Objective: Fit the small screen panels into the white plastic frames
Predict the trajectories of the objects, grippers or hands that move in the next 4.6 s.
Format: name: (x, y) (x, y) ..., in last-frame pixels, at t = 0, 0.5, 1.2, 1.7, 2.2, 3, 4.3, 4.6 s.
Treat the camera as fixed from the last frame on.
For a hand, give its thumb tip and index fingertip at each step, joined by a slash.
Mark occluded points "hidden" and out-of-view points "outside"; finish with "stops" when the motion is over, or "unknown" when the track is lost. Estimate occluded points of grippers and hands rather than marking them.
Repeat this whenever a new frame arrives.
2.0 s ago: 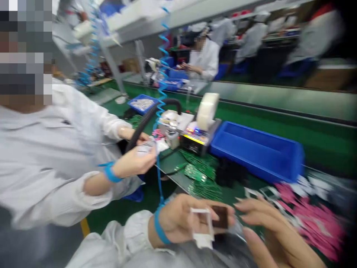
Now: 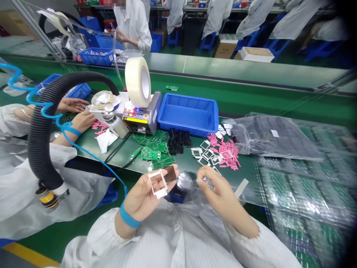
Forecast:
white plastic frame: (158, 184) (164, 201) (157, 214) (148, 221) (164, 223) (153, 183) (168, 175) (167, 170)
dark screen panel: (170, 174) (178, 186) (181, 191) (170, 199) (173, 192) (167, 171) (169, 174) (167, 169)
left hand: (152, 179)/(167, 173) (156, 195)/(173, 186) (149, 206)/(173, 201) (138, 217)/(164, 207) (164, 256)/(176, 210) (145, 177)/(161, 172) (171, 182)/(162, 174) unknown
right hand: (195, 177)/(197, 186) (172, 197)/(171, 174) (187, 212)/(181, 179) (194, 233)/(176, 182) (181, 180)/(181, 186) (186, 176)/(187, 185) (171, 179)/(177, 176) (165, 175)/(173, 171)

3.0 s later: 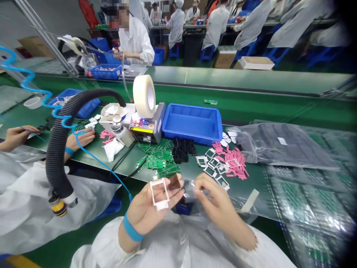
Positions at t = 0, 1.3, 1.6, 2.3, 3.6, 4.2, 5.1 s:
white plastic frame: (160, 194) (174, 186) (172, 180) (171, 191) (174, 196) (167, 204) (178, 218)
dark screen panel: (173, 182) (174, 185) (172, 180) (170, 190) (173, 195) (166, 202) hidden
white backing plate: hidden hidden hidden (225, 143) (178, 179) (181, 192) (178, 217)
left hand: (152, 188)/(168, 183) (177, 193)/(167, 184) unknown
right hand: (192, 187)/(193, 197) (177, 190)/(183, 186) (170, 185)/(179, 182) (222, 143)/(225, 141) (182, 184)/(176, 179) (192, 184)/(186, 179) (190, 224)/(180, 221)

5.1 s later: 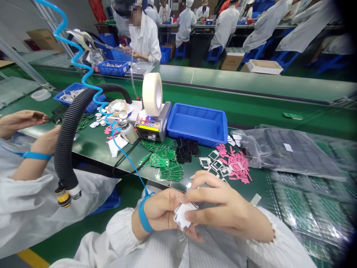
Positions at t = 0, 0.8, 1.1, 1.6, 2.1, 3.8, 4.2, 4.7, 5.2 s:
white plastic frame: (185, 216) (179, 201) (179, 197) (180, 198) (184, 198) (160, 198) (125, 199) (88, 201) (119, 183)
dark screen panel: hidden hidden hidden hidden hidden hidden hidden (89, 201) (119, 182)
white backing plate: (185, 215) (179, 201) (179, 197) (180, 198) (184, 198) (160, 199) hidden hidden hidden
pink connector strip: hidden hidden hidden (223, 157) (225, 156) (164, 195) hidden hidden hidden
small piece of tape: hidden hidden hidden hidden hidden hidden hidden (155, 140) (147, 140)
left hand: (178, 199)/(192, 218) (174, 195)/(190, 194) (173, 193)/(189, 189) (176, 191)/(190, 188) (178, 192)/(192, 189) (161, 206)/(168, 186) (116, 200)/(117, 192) (81, 202)/(82, 193) (115, 184)/(116, 177)
right hand: (198, 223)/(186, 220) (223, 157)/(226, 160) (225, 160)/(227, 164) (221, 156)/(225, 157) (223, 157)/(222, 161) (162, 202)/(161, 194) (137, 204)/(132, 193) (155, 138)/(154, 140) (149, 137)/(150, 142)

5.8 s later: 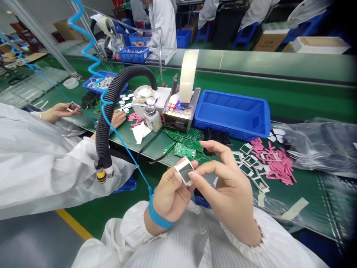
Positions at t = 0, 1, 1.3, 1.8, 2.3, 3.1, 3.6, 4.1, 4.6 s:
white plastic frame: (186, 172) (182, 191) (180, 184) (166, 171) (179, 174) (209, 182) (294, 102) hidden hidden
white backing plate: hidden hidden (180, 183) (166, 171) hidden hidden hidden hidden hidden
green circuit board: (185, 151) (185, 151) (185, 151) (184, 149) (199, 178) (236, 170) (309, 88) (287, 96) (342, 106)
white plastic frame: hidden hidden hidden hidden hidden hidden hidden (257, 146) (251, 150)
left hand: (181, 172)/(184, 160) (180, 185)/(186, 186) (177, 180)/(186, 172) (163, 165)/(168, 165) (185, 167)/(199, 181) (205, 175)/(211, 170) (207, 158)/(209, 155) (187, 165)/(185, 161) (209, 174)/(207, 170)
right hand: (192, 169)/(193, 178) (185, 190)/(178, 178) (188, 189)/(181, 188) (186, 153)/(186, 149) (200, 184)/(187, 156) (216, 180)/(211, 157) (285, 108)/(290, 103) (276, 99)/(279, 98) (244, 149)/(247, 148)

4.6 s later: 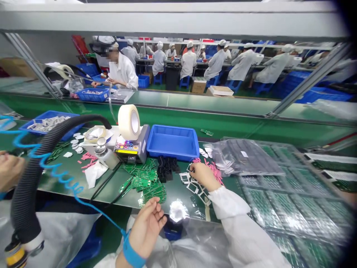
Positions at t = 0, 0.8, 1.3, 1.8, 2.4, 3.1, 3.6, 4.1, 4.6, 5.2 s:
white plastic frame: (191, 169) (157, 211) (52, 244) (50, 245) outside (145, 264) (141, 267) (145, 263) (147, 225) (147, 226)
dark screen panel: hidden (179, 166) (104, 206) outside (135, 246) (158, 230) (157, 229) (158, 227) (156, 212) (160, 214)
left hand: (157, 203)/(156, 199) (156, 203)/(159, 197) (52, 248)/(51, 230) (54, 242)/(59, 234) outside/(132, 263) outside/(160, 248) outside/(160, 245) outside/(161, 243) (143, 224)/(157, 216) (142, 222)/(156, 214)
right hand: (187, 169)/(190, 167) (177, 168)/(180, 168) (110, 208)/(114, 208) (39, 266)/outside (139, 240)/(136, 241) (166, 216)/(165, 224) (165, 218)/(164, 227) (167, 215)/(166, 226) (172, 215)/(172, 224) (158, 217)/(154, 207)

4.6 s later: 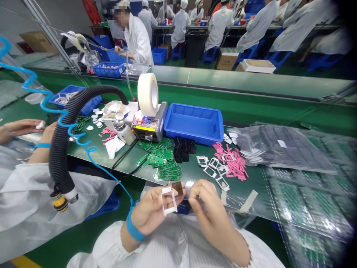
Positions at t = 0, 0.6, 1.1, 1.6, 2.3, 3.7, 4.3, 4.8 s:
white plastic frame: (169, 200) (170, 202) (161, 211) (176, 225) (164, 190) (171, 191) (176, 192) (178, 188)
dark screen panel: (177, 189) (181, 192) (179, 200) (183, 198) (175, 183) (171, 192) (176, 192) (178, 187)
left hand: (164, 198)/(177, 193) (163, 196)/(176, 191) (155, 199)/(172, 204) (174, 236)/(188, 212) (159, 187)/(172, 185) (168, 190)/(175, 179) (169, 188)/(178, 181) (173, 186)/(180, 180)
right hand: (192, 194)/(192, 202) (178, 194)/(175, 184) (184, 217)/(180, 188) (189, 186)/(188, 192) (195, 188)/(195, 196) (168, 214)/(171, 183) (231, 146)/(232, 145) (235, 132)/(233, 130)

